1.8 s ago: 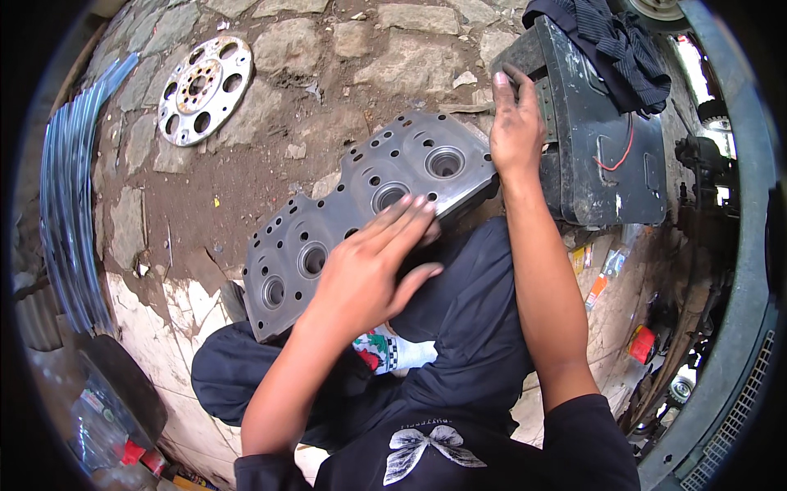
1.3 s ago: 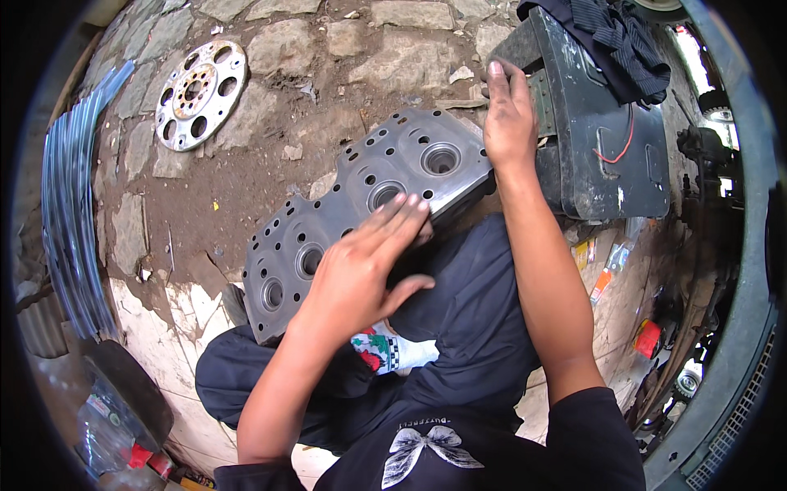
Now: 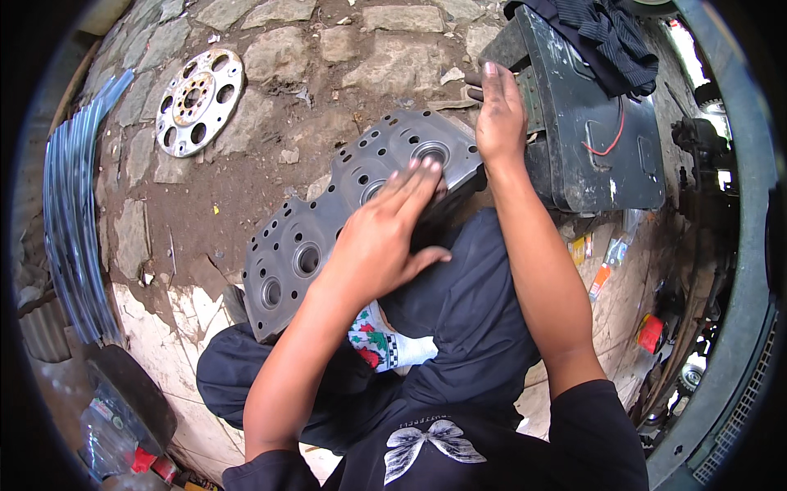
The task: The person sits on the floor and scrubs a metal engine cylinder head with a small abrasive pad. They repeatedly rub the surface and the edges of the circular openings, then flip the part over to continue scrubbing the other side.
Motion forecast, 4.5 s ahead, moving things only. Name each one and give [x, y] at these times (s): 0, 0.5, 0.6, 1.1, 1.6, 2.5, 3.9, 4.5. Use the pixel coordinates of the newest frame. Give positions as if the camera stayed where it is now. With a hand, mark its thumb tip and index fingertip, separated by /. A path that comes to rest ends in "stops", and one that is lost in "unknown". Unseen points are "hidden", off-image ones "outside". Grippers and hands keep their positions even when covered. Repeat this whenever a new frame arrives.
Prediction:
small brown abrasive pad: [438, 191] [423, 217] [437, 191] [432, 216] [313, 206] [324, 209] [349, 203] [333, 211]
left hand: [442, 252]/[436, 170] [437, 263]/[423, 188] [451, 237]/[436, 164] [447, 227]/[433, 176] [324, 211]/[324, 182] [328, 212]/[323, 192] [348, 204]/[342, 176] [335, 215]/[335, 197]
right hand: [487, 65]/[479, 68] [482, 65]/[479, 71] [478, 58]/[476, 60] [473, 65]/[475, 69] [472, 63]/[473, 65] [459, 76]/[461, 78] [461, 77]/[463, 76] [452, 84]/[459, 81]

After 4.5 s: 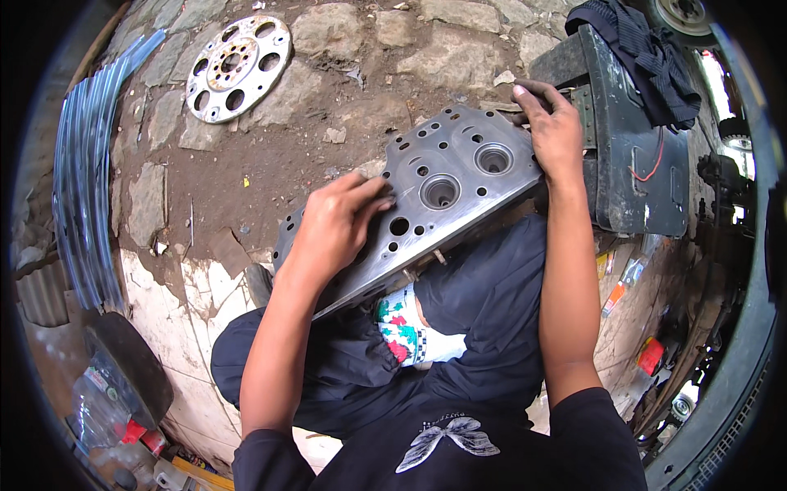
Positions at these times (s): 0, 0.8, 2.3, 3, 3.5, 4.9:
small brown abrasive pad: [381, 199] [398, 188] [401, 182] [381, 188] [370, 162] [378, 203]
left hand: [384, 203]/[385, 184] [397, 197]/[401, 175] [401, 185]/[402, 164] [395, 206]/[384, 161] [365, 156]/[358, 136] [357, 195]/[373, 178]
right hand: [514, 88]/[518, 85] [515, 90]/[524, 85] [488, 88]/[511, 80] [488, 92]/[504, 84] [464, 95]/[485, 60] [426, 161]/[409, 158]

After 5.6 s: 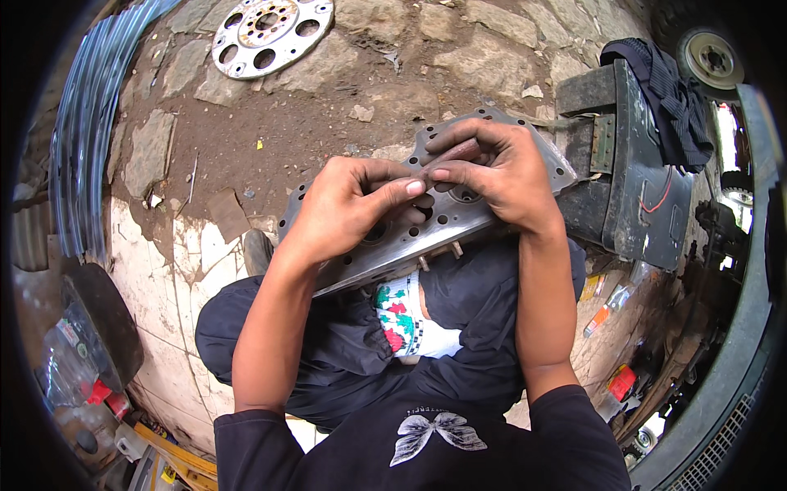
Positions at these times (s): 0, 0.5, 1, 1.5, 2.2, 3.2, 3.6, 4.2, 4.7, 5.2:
gray metal engine cylinder head: [419, 199] [419, 199] [419, 199] [419, 199] [404, 208] stops
small brown abrasive pad: [437, 166] [396, 162] [382, 123] [410, 141] [435, 163] [440, 171] [450, 164] [479, 156] [465, 152] [438, 161]
left hand: [418, 190]/[421, 187] [394, 139]/[393, 135] [388, 132]/[393, 129] [369, 115]/[413, 129] [359, 156]/[354, 154] [342, 177]/[338, 171] [342, 180]/[337, 175] [339, 180]/[337, 170] [337, 179]/[339, 166] [326, 193]/[334, 172]
right hand: [433, 173]/[429, 147] [410, 153]/[409, 124] [376, 204]/[385, 112] [406, 158]/[412, 106] [422, 176]/[430, 157] [436, 174]/[461, 162] [435, 170]/[455, 159] [445, 165]/[466, 161] [437, 162]/[461, 153] [422, 165]/[444, 152]

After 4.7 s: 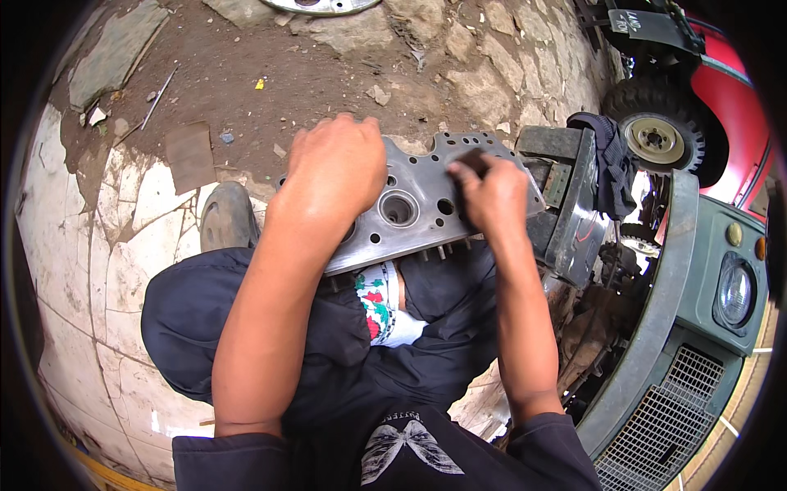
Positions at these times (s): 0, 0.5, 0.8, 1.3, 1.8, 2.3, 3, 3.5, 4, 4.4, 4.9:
small brown abrasive pad: [471, 164] [447, 165] [456, 164] [436, 178] [435, 182] [442, 171] [477, 172] [438, 184] [496, 227] [476, 209] [340, 188]
left hand: [361, 152]/[357, 138] [344, 161]/[347, 143] [340, 158]/[342, 140] [349, 159]/[347, 143] [352, 156]/[356, 139] [350, 170]/[360, 154] [350, 168]/[363, 146] [349, 164]/[359, 142] [462, 200]/[449, 161] [487, 242]/[474, 212] [378, 200]/[358, 179]
right hand: [446, 165]/[463, 164] [434, 164]/[451, 158] [440, 166]/[454, 163] [428, 178]/[442, 173] [432, 179]/[448, 174] [431, 169]/[449, 166] [443, 176]/[460, 172] [417, 192]/[437, 190] [466, 228]/[500, 201] [442, 235]/[462, 215] [541, 267]/[577, 225]

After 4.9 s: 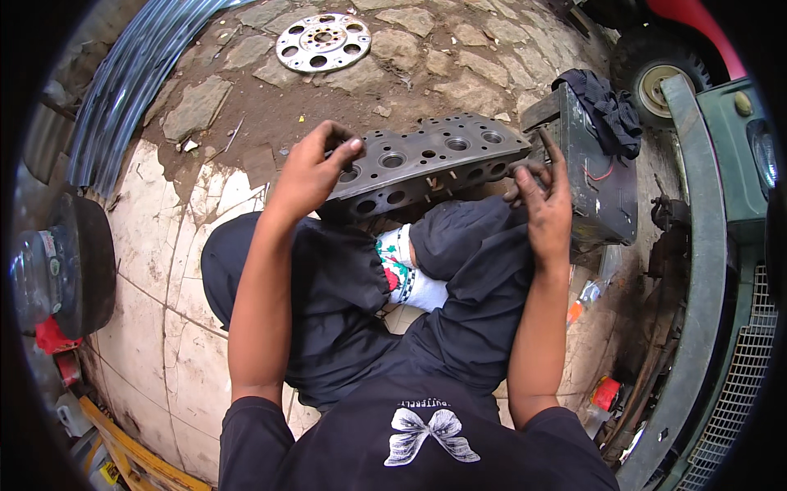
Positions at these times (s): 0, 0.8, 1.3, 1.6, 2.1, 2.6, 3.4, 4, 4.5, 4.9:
small brown abrasive pad: [341, 144] [395, 145] [427, 151] [432, 147] hidden hidden hidden hidden hidden hidden
left hand: [361, 143]/[355, 142] [402, 153]/[398, 139] [413, 158]/[427, 151] [412, 154]/[435, 147] [401, 161]/[425, 154] [415, 164]/[440, 155] [412, 166]/[436, 157] [421, 166]/[441, 155] [421, 161]/[439, 152] [425, 157]/[445, 149]
right hand: [513, 170]/[541, 133] [533, 126]/[528, 126] [532, 126]/[525, 130] [530, 126]/[522, 128] [526, 119]/[523, 121] [531, 121]/[519, 120] [535, 121]/[517, 120] stops

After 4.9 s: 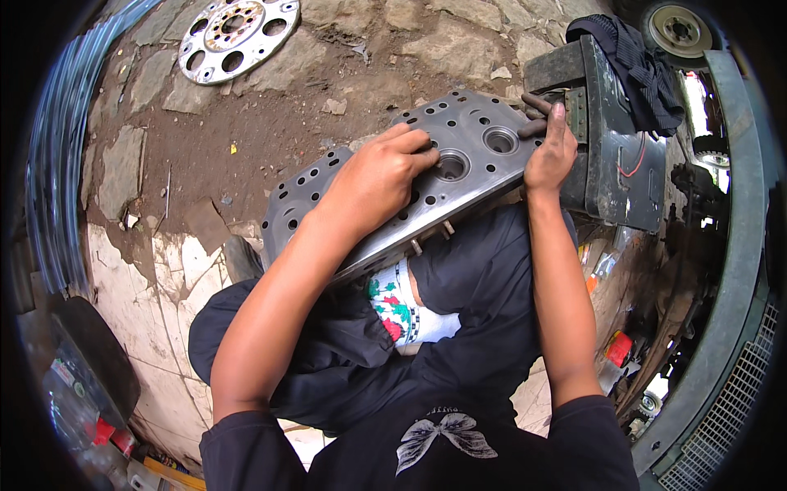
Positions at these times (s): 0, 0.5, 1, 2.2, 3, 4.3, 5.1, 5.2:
gray metal engine cylinder head: [403, 179] [406, 180] [406, 181] [406, 180] [411, 185] [403, 199] stops
left hand: [404, 181]/[431, 161] [388, 194]/[419, 172] [401, 174]/[428, 157] [381, 161]/[397, 144] [388, 179]/[419, 162] [383, 217]/[407, 192] [386, 202]/[415, 176] [394, 196]/[425, 170]
right hand: [565, 106]/[530, 97] [566, 107]/[532, 98] [567, 108]/[529, 97] [561, 106]/[529, 101] [560, 108]/[530, 106] [581, 118]/[538, 112] [577, 113]/[534, 112] [577, 113]/[532, 112]

